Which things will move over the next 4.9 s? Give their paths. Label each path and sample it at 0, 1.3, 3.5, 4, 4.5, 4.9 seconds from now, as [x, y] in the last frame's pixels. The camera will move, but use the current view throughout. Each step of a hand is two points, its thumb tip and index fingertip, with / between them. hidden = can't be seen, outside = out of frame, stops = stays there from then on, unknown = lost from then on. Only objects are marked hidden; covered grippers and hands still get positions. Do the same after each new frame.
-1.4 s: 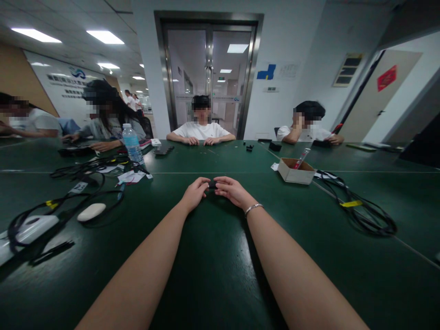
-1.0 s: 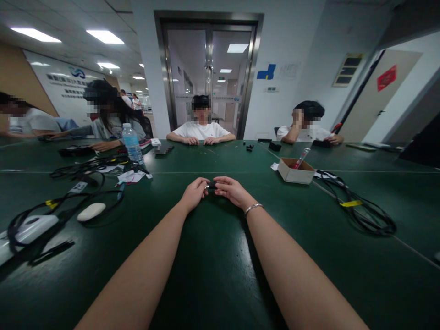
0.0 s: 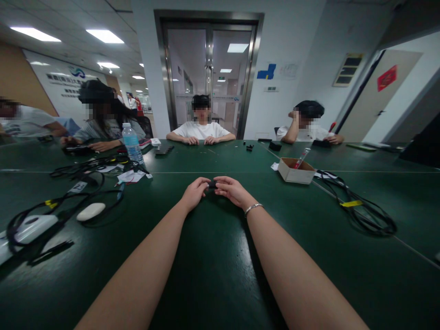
right hand: [216, 186]/[215, 180] [212, 195]/[210, 187] unknown

